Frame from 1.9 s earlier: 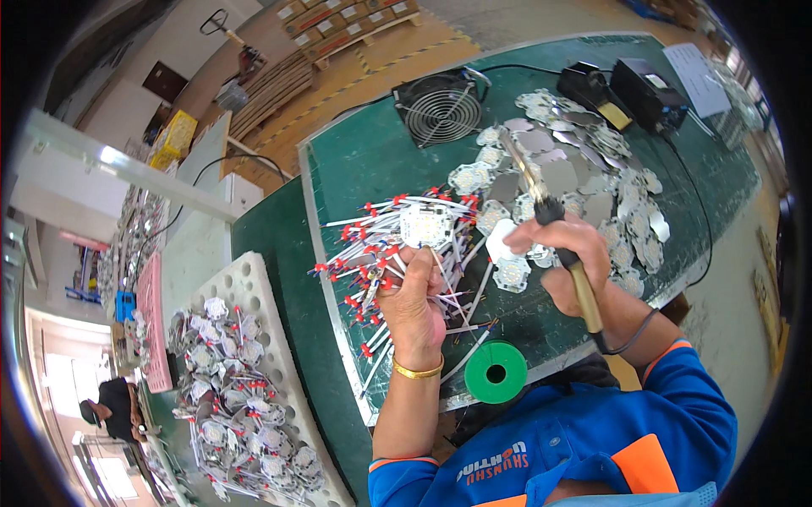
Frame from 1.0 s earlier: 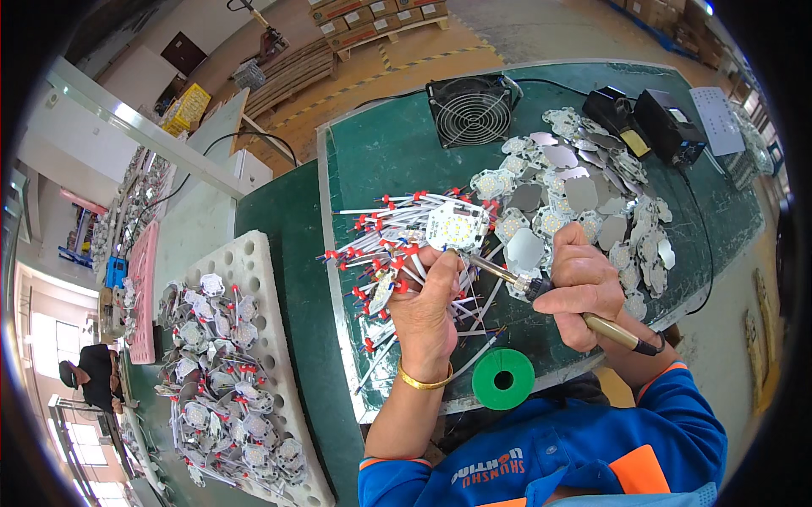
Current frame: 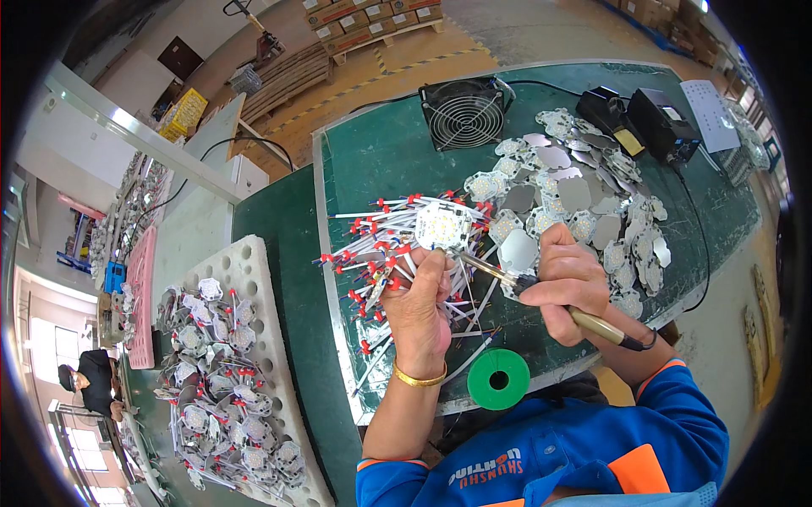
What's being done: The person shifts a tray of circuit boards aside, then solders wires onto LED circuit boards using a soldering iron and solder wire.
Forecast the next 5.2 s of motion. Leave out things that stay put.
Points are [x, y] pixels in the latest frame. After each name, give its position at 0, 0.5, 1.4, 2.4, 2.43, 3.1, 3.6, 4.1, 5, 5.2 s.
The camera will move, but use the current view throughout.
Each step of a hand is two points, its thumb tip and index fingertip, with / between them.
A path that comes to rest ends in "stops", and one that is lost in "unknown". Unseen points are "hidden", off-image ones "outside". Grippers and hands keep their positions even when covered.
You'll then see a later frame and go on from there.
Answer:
soldering iron: [546, 294] [560, 278] [535, 260] [555, 298] [555, 298] [542, 299] [537, 259] [552, 250] [525, 242] [518, 247]
bunch of white wires with red clips: [401, 273] [420, 269] [452, 276] [406, 277] [406, 277] [408, 274] [423, 272] [437, 273] [404, 266] [411, 258]
LED circuit board: [443, 228] [461, 234] [501, 261] [470, 260] [470, 260] [469, 256] [483, 265] [510, 261] [404, 275] [382, 277]
left hand: [435, 254]/[437, 262] [451, 260]/[449, 271] [483, 272]/[486, 257] [445, 275]/[443, 258] [445, 276]/[443, 258] [439, 272]/[440, 257] [448, 272]/[454, 260] [474, 269]/[475, 261] [412, 249]/[425, 245] [441, 251]/[440, 240]
right hand: [542, 298]/[529, 298] [555, 286]/[547, 276] [513, 263]/[524, 256] [556, 307]/[548, 302] [555, 307]/[546, 302] [542, 306]/[527, 312] [517, 282]/[518, 269] [525, 267]/[535, 252] [516, 250]/[519, 232] [517, 259]/[512, 241]

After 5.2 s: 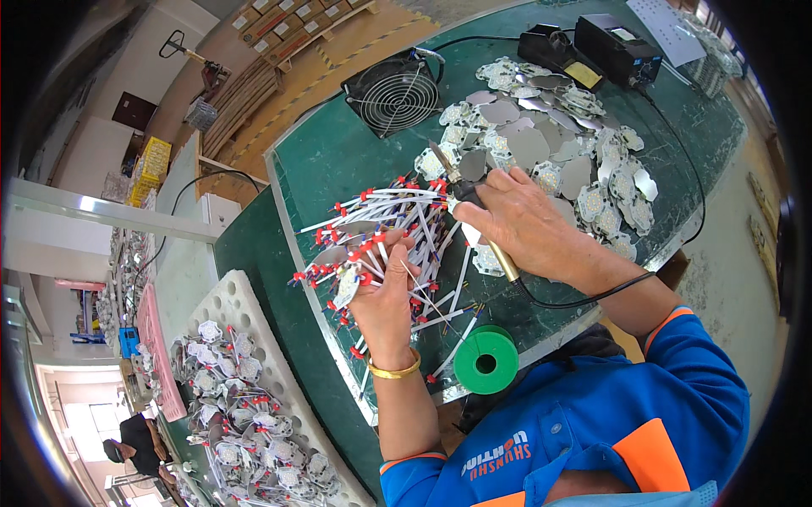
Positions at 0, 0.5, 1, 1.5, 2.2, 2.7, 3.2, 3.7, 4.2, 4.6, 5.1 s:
soldering iron: [480, 218] [485, 206] [511, 189] [495, 240] [494, 215] [460, 259] [512, 189] [513, 189] [512, 191] [509, 204] [527, 195]
bunch of white wires with red clips: [369, 260] [421, 241] [443, 230] [417, 249] [391, 248] [321, 272] [392, 254] [424, 253] [419, 253] [416, 251] [427, 250]
LED circuit board: [345, 286] [404, 257] hidden hidden hidden hidden hidden hidden hidden hidden hidden
LED circuit board: hidden hidden hidden hidden hidden hidden [482, 225] [464, 206] [462, 210] [462, 220] [475, 198]
left hand: [397, 246]/[395, 234] [446, 248]/[441, 234] [474, 251]/[456, 245] [437, 237]/[439, 228] [412, 238]/[413, 230] [310, 258]/[325, 242] [414, 243]/[421, 229] [457, 252]/[455, 235] [451, 250]/[450, 234] [450, 246]/[448, 234] [460, 245]/[463, 236]
right hand: [482, 230]/[471, 214] [480, 217]/[470, 201] [486, 199]/[498, 180] [476, 274]/[478, 262] [472, 231]/[475, 214] [471, 280]/[454, 261] [476, 219]/[492, 189] [480, 208]/[499, 178] [481, 213]/[499, 184] [479, 222]/[495, 200] [497, 202]/[512, 186]

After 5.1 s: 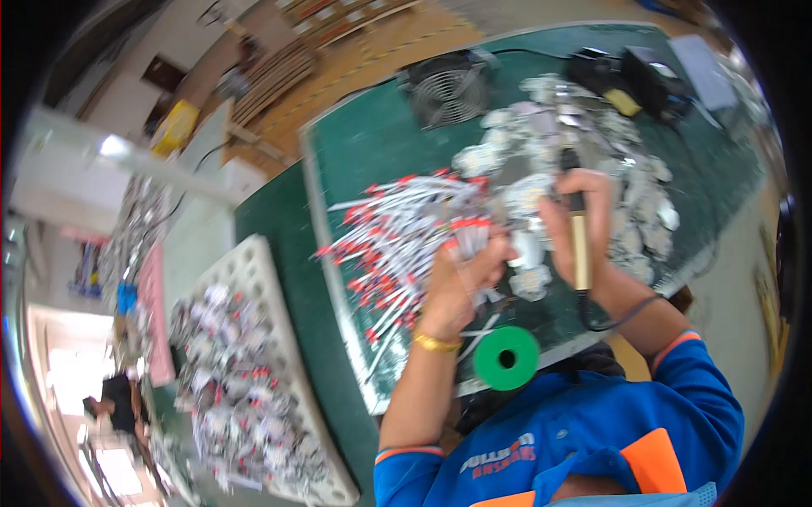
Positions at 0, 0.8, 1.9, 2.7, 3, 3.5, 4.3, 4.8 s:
soldering iron: [575, 203] [608, 201] [555, 208] [557, 209] [556, 208] [566, 261] [558, 285] [562, 283]
bunch of white wires with red clips: [469, 238] [493, 213] [459, 241] [464, 238] [461, 236] [406, 244] stops
LED circuit board: [527, 196] hidden [507, 222] [509, 219] [506, 218] [446, 212] stops
left hand: [503, 238]/[505, 232] [520, 218]/[515, 217] [499, 240]/[492, 237] [499, 243]/[494, 240] [496, 241]/[490, 239] [439, 236]/[438, 246] stops
right hand: [546, 204]/[564, 191] [576, 173]/[576, 157] [525, 219]/[537, 198] [522, 219]/[541, 200] [522, 220]/[539, 199] [577, 295]/[555, 269] [558, 289]/[542, 299] [557, 294]/[543, 300]

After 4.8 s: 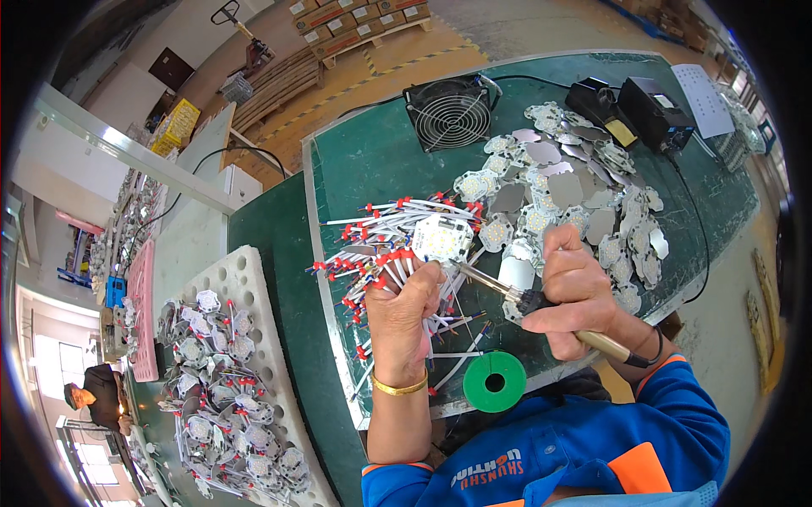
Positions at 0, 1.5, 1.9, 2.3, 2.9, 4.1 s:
soldering iron: [548, 309] [526, 255] [528, 255] [529, 255] [553, 289] [557, 292]
bunch of white wires with red clips: [397, 270] [448, 276] [451, 272] [444, 270] [404, 274] [410, 272]
LED circuit board: [441, 238] [494, 268] [495, 262] [496, 262] [461, 266] [469, 270]
left hand: [431, 268]/[429, 274] [482, 282]/[475, 275] [480, 276]/[480, 265] [479, 272]/[475, 262] [439, 277]/[438, 272] [443, 276]/[445, 273]
right hand: [544, 320]/[530, 326] [510, 259]/[521, 239] [510, 262]/[518, 255] [507, 264]/[520, 256] [557, 310]/[548, 293] [556, 307]/[546, 309]

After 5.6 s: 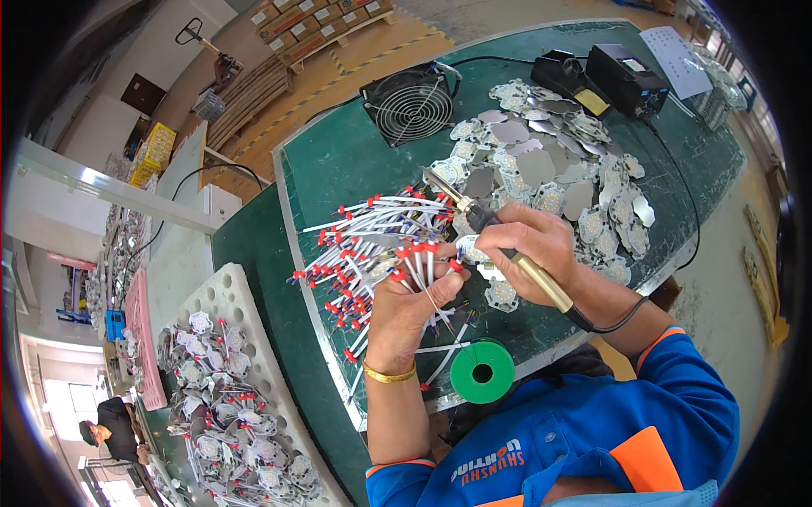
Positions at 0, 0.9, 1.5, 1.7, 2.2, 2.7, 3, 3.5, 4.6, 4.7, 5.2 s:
soldering iron: [497, 241] [508, 243] [485, 245] [479, 251] [468, 260] [467, 264] [480, 252] [490, 233] [523, 200] [520, 201] [519, 207]
bunch of white wires with red clips: [417, 266] [436, 265] [382, 254] [403, 259] [362, 317] [411, 369] [395, 369] [385, 307] [435, 266] stops
LED circuit board: [472, 250] [474, 269] [349, 274] [370, 275] [328, 335] [395, 385] [365, 394] hidden hidden hidden hidden
left hand: [456, 271]/[450, 254] [460, 267]/[461, 255] [411, 247]/[409, 240] [435, 256]/[429, 247] [397, 313]/[387, 301] [427, 379]/[415, 366] [416, 374]/[407, 363] [380, 295]/[376, 271] [448, 265]/[455, 252] [447, 265]/[454, 252] [453, 267]/[458, 254]
right hand: [488, 253]/[483, 243] [483, 261]/[491, 244] [492, 269]/[483, 247] [492, 268]/[482, 251] [488, 279]/[471, 266] [485, 283]/[468, 270] [484, 271]/[479, 256] [479, 260]/[481, 235] [492, 216]/[507, 195] [490, 220]/[505, 199] [490, 227]/[503, 206]

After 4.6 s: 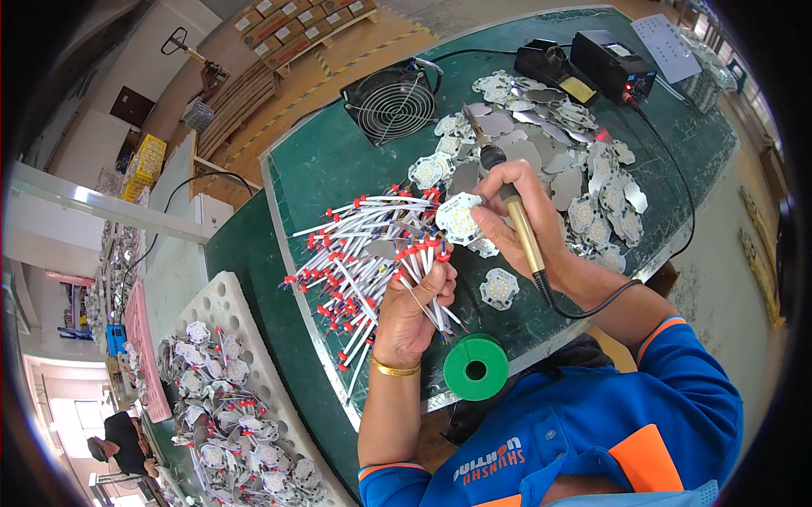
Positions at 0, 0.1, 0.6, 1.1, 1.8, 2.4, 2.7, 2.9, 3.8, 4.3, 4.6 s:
soldering iron: [507, 193] [505, 194] [503, 200] [499, 212] [510, 208] [498, 221] [502, 216] [508, 216] [488, 234] [487, 238] [483, 241]
LED circuit board: [459, 219] [458, 223] [466, 224] [464, 231] [468, 225] [463, 243] [465, 236] [468, 233] [453, 249] stops
left hand: [435, 263]/[442, 249] [434, 263]/[442, 249] [441, 264]/[445, 251] [443, 263]/[447, 253] [447, 266]/[449, 254] [430, 262]/[435, 248] [441, 262]/[441, 248] [443, 264]/[440, 250] [446, 270]/[434, 253] stops
right hand: [477, 211]/[490, 188] [475, 215]/[489, 193] [475, 222]/[487, 200] [472, 231]/[483, 210] [478, 230]/[494, 213] [472, 243]/[484, 224] [477, 237]/[487, 221] [477, 234]/[491, 218] [464, 252]/[471, 232] [468, 254]/[473, 242] [466, 257]/[467, 241]

